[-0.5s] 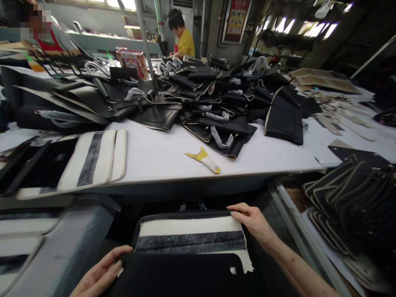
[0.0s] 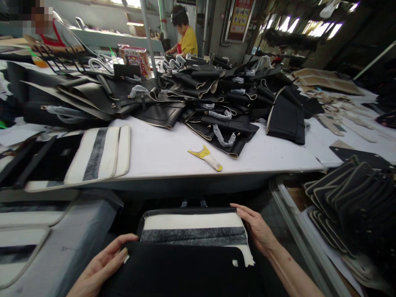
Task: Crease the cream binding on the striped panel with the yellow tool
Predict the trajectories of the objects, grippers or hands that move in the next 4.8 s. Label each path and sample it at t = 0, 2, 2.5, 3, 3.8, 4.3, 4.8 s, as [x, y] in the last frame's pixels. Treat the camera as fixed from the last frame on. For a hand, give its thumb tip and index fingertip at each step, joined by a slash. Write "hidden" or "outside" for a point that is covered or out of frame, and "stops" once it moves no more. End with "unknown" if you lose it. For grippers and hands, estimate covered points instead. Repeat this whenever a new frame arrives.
black rounded leather panel with studs: [186, 271] [198, 237] [196, 232] [194, 239] [193, 242] [193, 239] [195, 245]
left hand: [135, 253]/[136, 238] [144, 214]/[147, 211] [144, 215]/[147, 210] [146, 216]/[146, 212] [147, 219]/[147, 214] [141, 217]/[147, 211] [141, 219]/[145, 213]

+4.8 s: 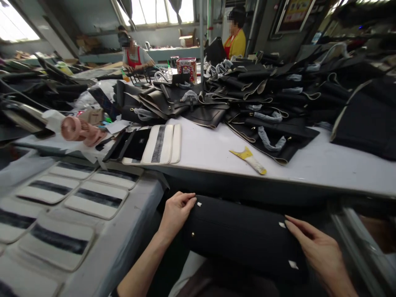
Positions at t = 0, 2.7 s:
left hand: [196, 198]/[197, 195] [193, 252]/[193, 246]
right hand: [289, 224]/[290, 220] [278, 268]/[286, 253]

